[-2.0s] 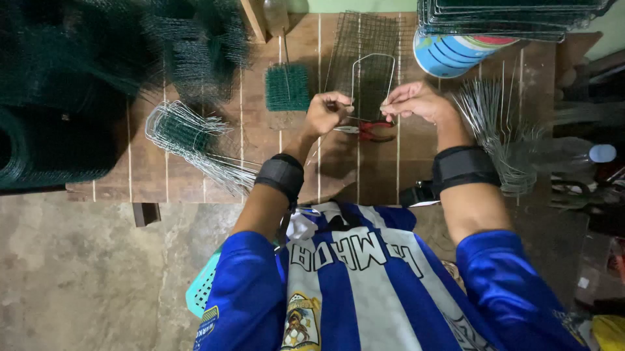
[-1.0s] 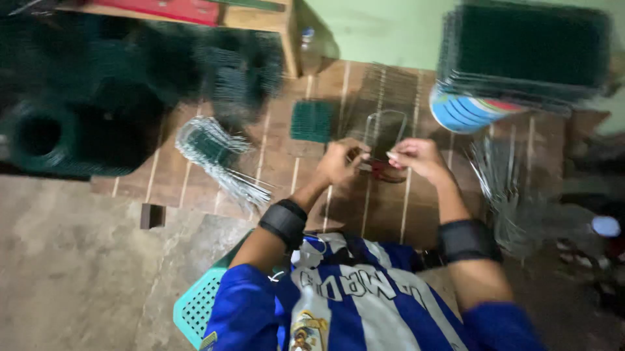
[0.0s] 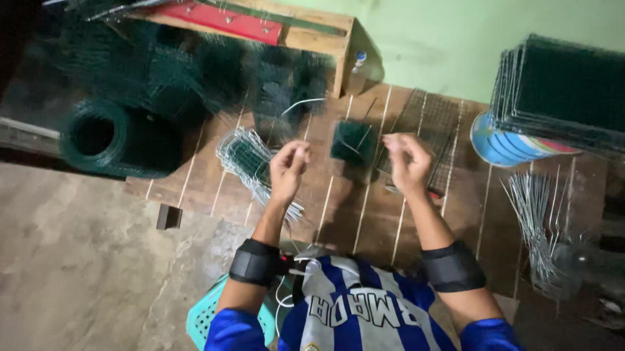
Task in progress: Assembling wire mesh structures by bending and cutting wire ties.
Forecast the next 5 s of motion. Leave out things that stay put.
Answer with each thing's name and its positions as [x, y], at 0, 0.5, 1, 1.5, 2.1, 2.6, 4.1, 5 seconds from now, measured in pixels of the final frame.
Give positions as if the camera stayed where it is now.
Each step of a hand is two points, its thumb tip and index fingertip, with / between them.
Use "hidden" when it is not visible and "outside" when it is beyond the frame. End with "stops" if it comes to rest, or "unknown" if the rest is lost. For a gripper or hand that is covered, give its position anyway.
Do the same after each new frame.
bent wire frame with small mesh panel: [312, 127] [306, 126] [312, 119] [318, 116] [348, 128] [387, 132] [422, 148] [428, 159]
left hand: [302, 150]/[307, 146] [296, 149]/[301, 150] [301, 145]/[307, 142] [307, 143]/[312, 141] [326, 143]/[333, 134] [356, 143]/[361, 125] [386, 155]/[393, 145] [394, 163]/[403, 157]
right hand: [393, 141]/[389, 139] [372, 146]/[378, 146] [379, 146]/[379, 146] [371, 148]/[379, 139] [398, 130]/[405, 121] [419, 135]/[423, 125] [416, 134]/[392, 149] [438, 142]/[410, 155]

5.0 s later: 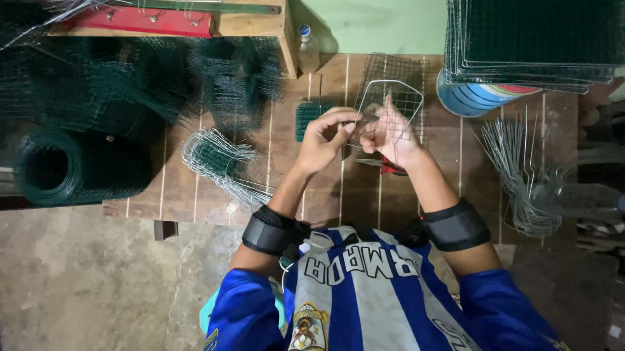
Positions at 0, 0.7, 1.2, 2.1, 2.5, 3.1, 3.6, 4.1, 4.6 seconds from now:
bent wire frame with small mesh panel: [386, 115] [387, 111] [390, 113] [383, 105] [381, 100] stops
left hand: [352, 126]/[359, 118] [357, 127]/[366, 122] [361, 125]/[368, 122] [357, 118]/[361, 112] [355, 106]/[352, 93] [354, 104]/[356, 100] [362, 111]/[361, 96] [354, 108]/[355, 100] [354, 108]/[355, 99]
right hand: [394, 96]/[370, 115] [409, 96]/[391, 96] [388, 96]/[377, 104] [404, 107]/[402, 102] [408, 106]/[404, 100] [402, 111]/[399, 100] [405, 108]/[403, 98] [400, 112]/[399, 101] [401, 114]/[397, 107]

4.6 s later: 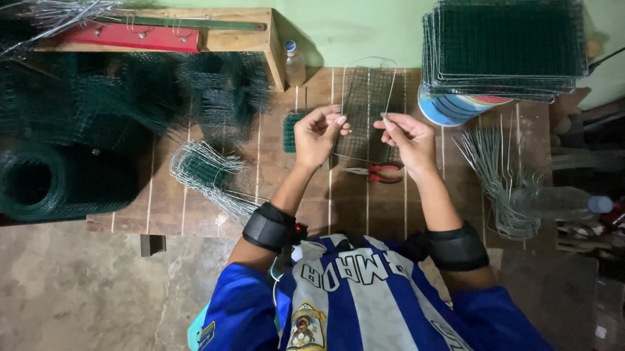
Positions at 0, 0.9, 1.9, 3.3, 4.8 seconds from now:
bent wire frame with small mesh panel: [366, 107] [373, 109] [378, 109] [382, 109] [383, 116]
left hand: [341, 118]/[342, 110] [345, 120]/[348, 111] [350, 126]/[352, 118] [355, 129]/[357, 120] [355, 132]/[355, 116]
right hand: [387, 123]/[383, 116] [390, 130]/[383, 126] [409, 131]/[394, 131] [400, 127]/[399, 132] [397, 130]/[395, 135]

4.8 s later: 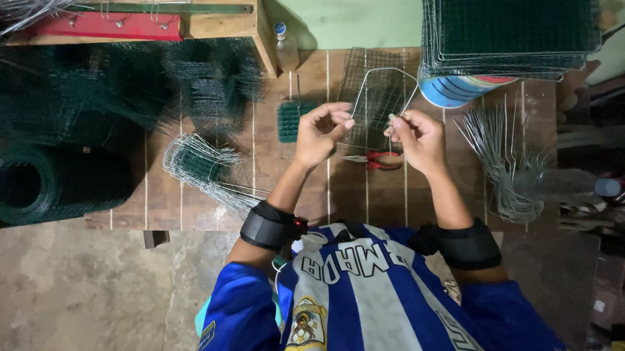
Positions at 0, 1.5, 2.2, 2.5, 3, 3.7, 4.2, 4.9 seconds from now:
left hand: [350, 124]/[350, 107] [341, 115]/[342, 114] [340, 118]/[343, 114] [340, 119]/[340, 119] [344, 115]/[337, 116] [343, 118]/[339, 119] [341, 124]/[336, 119] [339, 124]/[339, 119]
right hand: [393, 120]/[391, 125] [395, 121]/[390, 125] [395, 118]/[390, 123] [392, 121]/[388, 126] [389, 121]/[386, 125] [390, 122]/[387, 125] stops

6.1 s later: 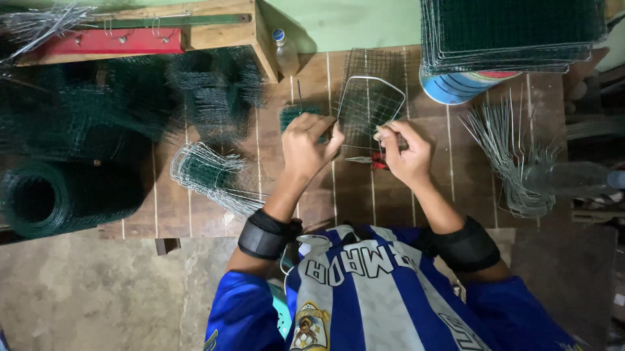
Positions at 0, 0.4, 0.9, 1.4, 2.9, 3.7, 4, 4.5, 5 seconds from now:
bent wire frame with small mesh panel: [368, 108] [370, 106] [360, 120] [363, 119] [368, 106] [354, 111] [352, 107] [359, 101] [360, 99]
left hand: [336, 125]/[333, 121] [337, 124]/[335, 118] [340, 118]/[340, 102] [343, 121]/[341, 106] [364, 151]/[359, 126] [361, 137]/[352, 123] [358, 137]/[349, 120] [363, 129]/[357, 112] [367, 131]/[357, 113]
right hand: [385, 128]/[382, 128] [387, 127]/[386, 126] [378, 138]/[377, 141] [381, 135]/[378, 142] [396, 105]/[397, 116] [381, 121]/[383, 132] [396, 124]/[382, 125] [387, 115]/[386, 115] [387, 114]/[383, 111]

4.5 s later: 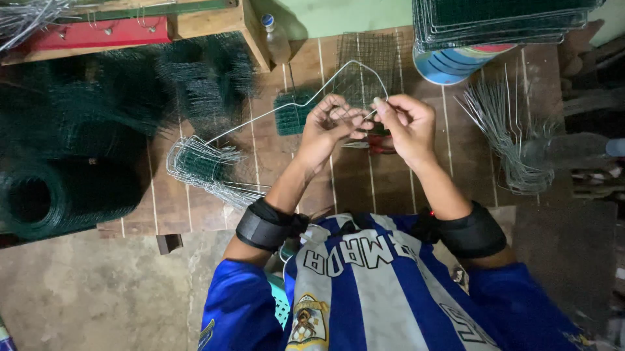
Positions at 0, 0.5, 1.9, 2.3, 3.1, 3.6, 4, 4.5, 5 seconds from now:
bent wire frame with small mesh panel: [352, 93] [352, 91] [346, 99] [344, 98] [347, 103] [353, 122] [354, 127] [353, 132] [344, 132]
left hand: [356, 121]/[349, 104] [360, 123]/[349, 105] [358, 124]/[343, 113] [354, 122]/[342, 107] [355, 133]/[341, 118] [359, 151]/[351, 133] [357, 153]/[350, 139] [352, 134]/[355, 128] [340, 113]/[350, 113]
right hand: [380, 106]/[379, 106] [380, 105]/[376, 102] [372, 108]/[378, 114] [373, 99]/[372, 106] [393, 89]/[378, 87] [364, 94]/[363, 93] [364, 104]/[360, 97] [364, 108]/[363, 103] [357, 108]/[357, 108]

